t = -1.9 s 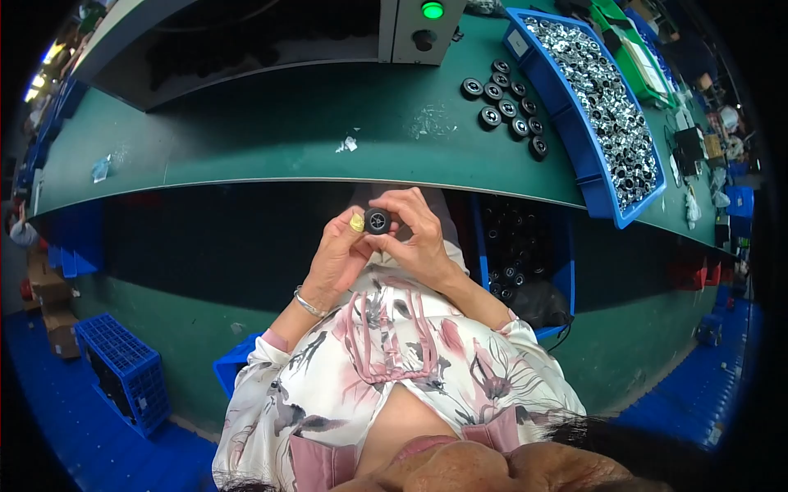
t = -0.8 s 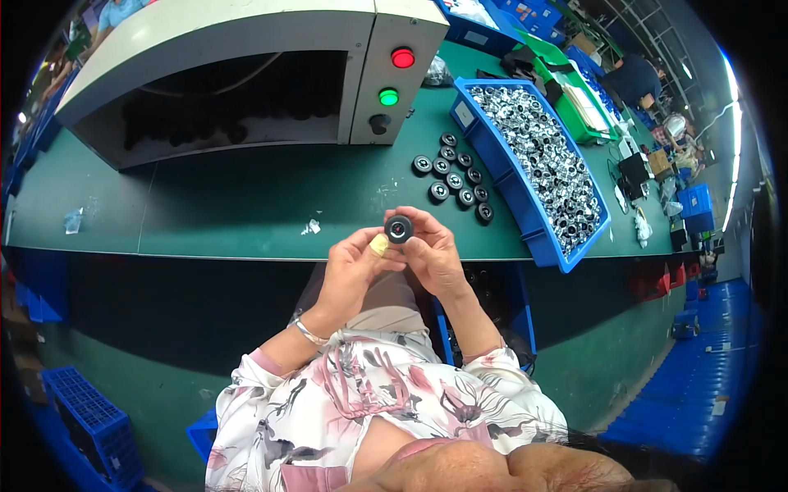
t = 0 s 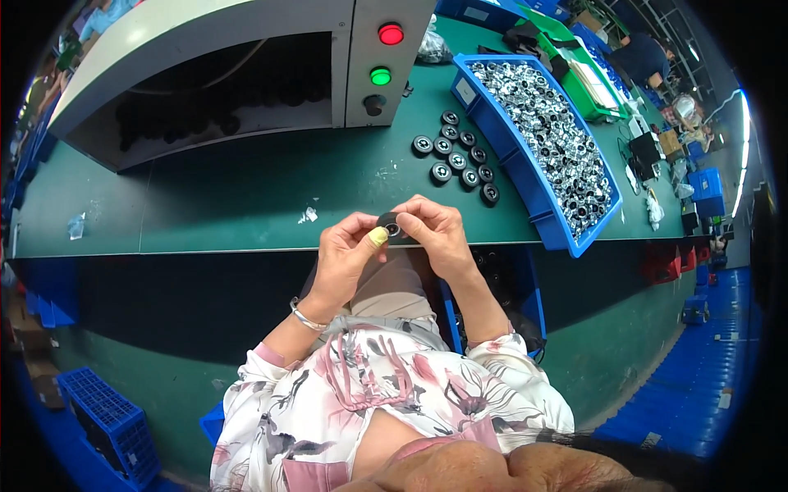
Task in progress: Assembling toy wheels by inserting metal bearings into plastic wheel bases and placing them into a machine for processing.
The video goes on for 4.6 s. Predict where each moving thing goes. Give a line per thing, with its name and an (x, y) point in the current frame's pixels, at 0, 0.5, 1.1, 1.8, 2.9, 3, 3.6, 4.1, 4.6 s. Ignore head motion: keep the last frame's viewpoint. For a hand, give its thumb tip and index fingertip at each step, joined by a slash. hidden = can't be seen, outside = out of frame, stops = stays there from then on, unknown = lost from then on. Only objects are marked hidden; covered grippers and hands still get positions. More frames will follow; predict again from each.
black toy wheel with chrome hub: (390, 225) (394, 226) (416, 169) stops
black toy tire: hidden hidden hidden hidden (342, 216) (347, 223) (343, 246) (326, 286) (204, 126)
left hand: (385, 231)/(390, 225) (384, 230)/(388, 221) (165, 433)/(118, 289) (112, 426)/(111, 386) (342, 226)/(344, 219) (345, 231)/(348, 225) (338, 256)/(343, 245) (325, 289)/(322, 270) (214, 123)/(210, 112)
right hand: (402, 214)/(392, 216) (396, 213)/(395, 220) (406, 172)/(405, 154) (236, 131)/(233, 118) (357, 232)/(356, 215) (357, 239)/(358, 225) (355, 262)/(355, 249) (340, 297)/(337, 270) (340, 271)/(334, 259)

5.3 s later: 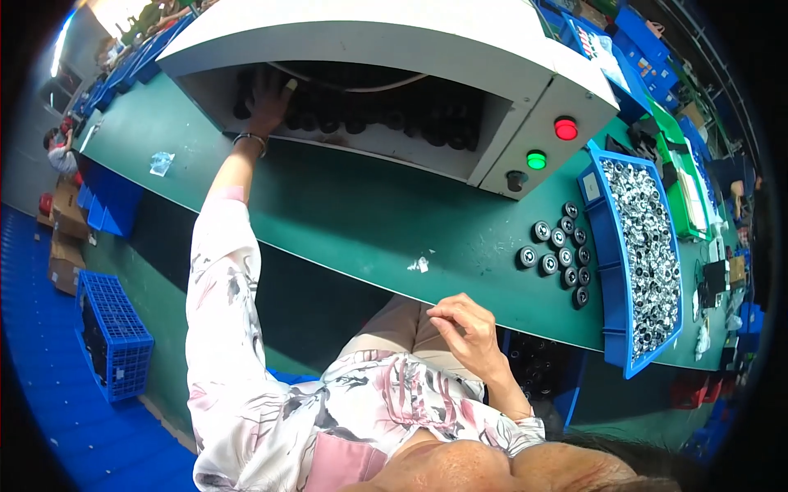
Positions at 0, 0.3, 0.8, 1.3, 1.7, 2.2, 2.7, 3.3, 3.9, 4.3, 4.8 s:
black toy tire: hidden hidden hidden hidden (415, 125) (426, 198) (426, 258) (430, 251) stops
black toy tire: hidden hidden hidden hidden hidden (204, 166) (204, 166) (212, 147) hidden hidden hidden
left hand: (296, 93)/(284, 71) (293, 92)/(276, 72) (313, 104)/(289, 75) (269, 116)/(246, 101) (258, 118)/(249, 99) (323, 156)/(328, 144) (411, 265)/(420, 255) (219, 143)/(211, 139) (259, 123)/(261, 117) (342, 134)/(349, 117) (457, 163)/(452, 157)
right hand: (437, 318)/(436, 312) (436, 318)/(435, 311) (427, 207)/(425, 185) (438, 120)/(437, 101) (428, 134)/(421, 112) (414, 216)/(420, 181) (427, 274)/(435, 251) (434, 262)/(434, 243) stops

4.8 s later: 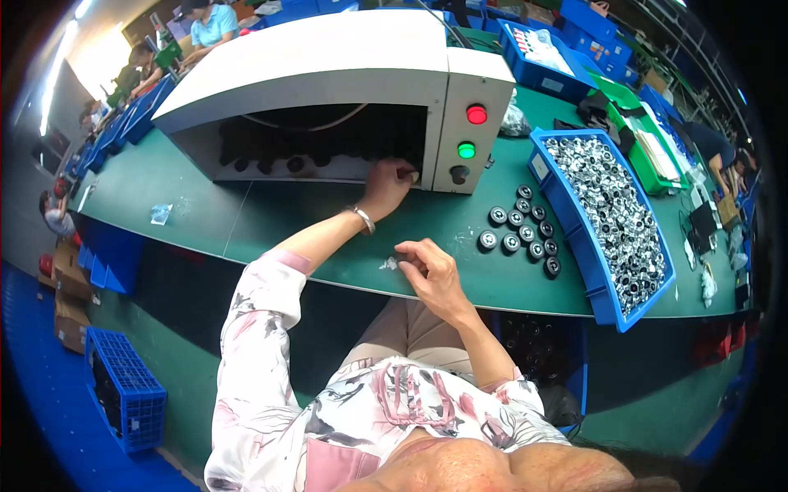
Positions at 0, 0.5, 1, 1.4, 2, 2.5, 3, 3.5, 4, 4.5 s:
black toy tire: (401, 256) (402, 257) (401, 257) (401, 257) (395, 285) (400, 323) (400, 325) (405, 332) (415, 326) (439, 323)
left hand: (414, 176)/(410, 172) (387, 189)/(387, 179) (278, 167)/(277, 158) (291, 146)/(287, 131) (398, 301)/(404, 284) (398, 331)/(398, 326) (400, 333)/(401, 332) (403, 331)/(405, 331) (414, 329)/(412, 331) (434, 325)/(438, 326)
right hand: (405, 264)/(401, 248) (407, 264)/(403, 250) (407, 264)/(403, 250) (406, 264)/(403, 249) (405, 297)/(403, 278) (408, 334)/(410, 325) (410, 336)/(412, 332) (411, 341)/(416, 339) (519, 309)/(519, 298) (605, 225)/(606, 217)

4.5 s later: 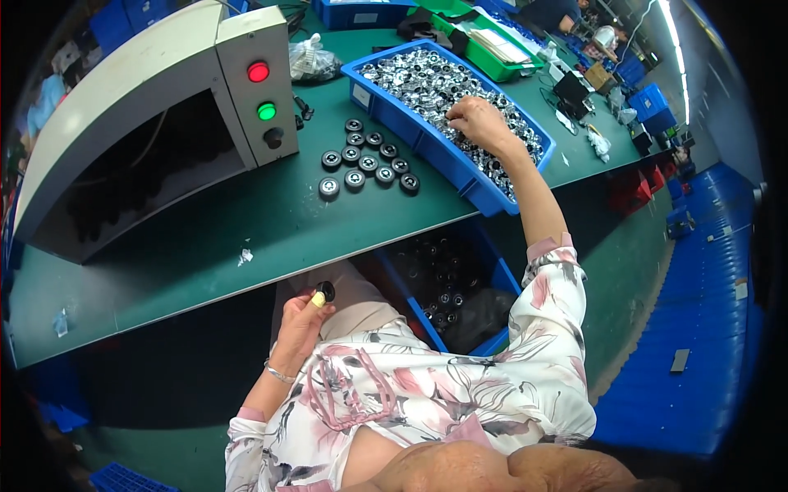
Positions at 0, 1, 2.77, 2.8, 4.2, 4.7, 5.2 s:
black toy tire: (325, 292) (320, 301) (327, 300) (327, 302) (309, 293) stops
left hand: (320, 295)/(325, 294) (319, 293)/(331, 295) (316, 298)/(330, 294) (317, 299)/(331, 295) (304, 294)/(308, 294) (309, 298)/(314, 290) (315, 302)/(316, 297)
right hand: (452, 124)/(452, 117) (332, 309)/(323, 298) (342, 304)/(339, 287) (339, 307)/(335, 291) (313, 302)/(318, 291) (322, 301)/(323, 293) (319, 299)/(315, 289)

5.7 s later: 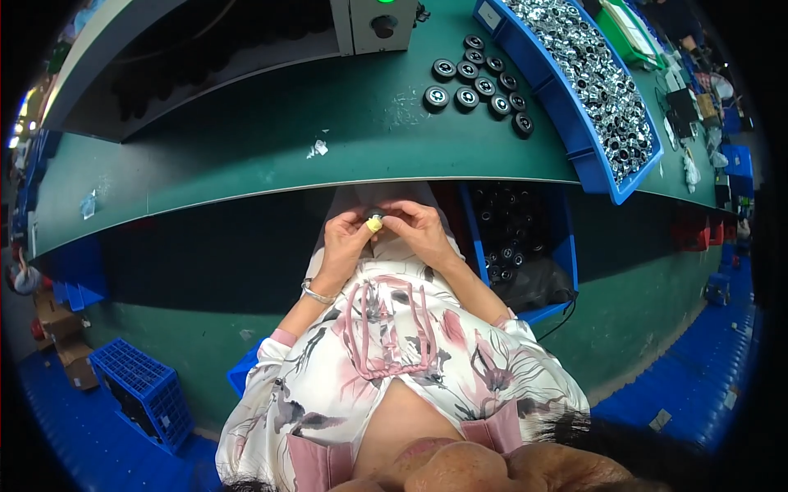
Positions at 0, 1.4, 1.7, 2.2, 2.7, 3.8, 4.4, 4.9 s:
left hand: (378, 222)/(382, 214) (375, 218)/(383, 218) (368, 214)/(372, 219) (365, 213)/(365, 220) (369, 214)/(376, 216) (371, 214)/(382, 214) stops

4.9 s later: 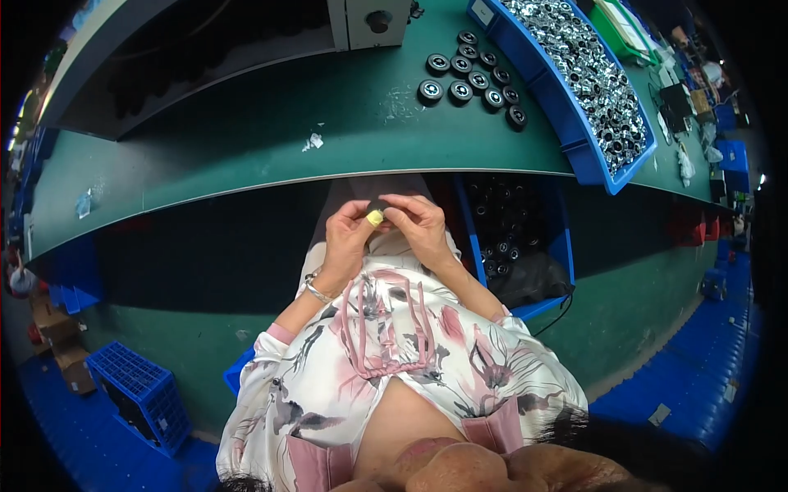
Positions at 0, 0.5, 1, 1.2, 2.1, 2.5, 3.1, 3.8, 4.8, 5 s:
black toy tire: (378, 210) (379, 207) (382, 212) (382, 213) (386, 216) (411, 204) (397, 210) (397, 213) (414, 78) (414, 78)
chrome wheel hub: (381, 209) (379, 209) (384, 215) (384, 216) (387, 217) (411, 204) (399, 212) (396, 216) (414, 77) (414, 77)
left hand: (377, 212)/(379, 204) (374, 215)/(378, 205) (374, 219)/(377, 210) (373, 219)/(378, 210) (373, 218)/(383, 211) (395, 217)/(395, 200) (388, 211)/(393, 204) (381, 210)/(389, 203) (362, 168)/(367, 148) (326, 162)/(333, 148)
right hand: (390, 212)/(385, 198) (386, 219)/(384, 194) (386, 210)/(380, 199) (388, 208)/(379, 199) (387, 223)/(385, 199) (428, 207)/(396, 187) (407, 208)/(399, 203) (398, 227)/(394, 200) (453, 69)/(462, 54) (569, 50)/(585, 57)

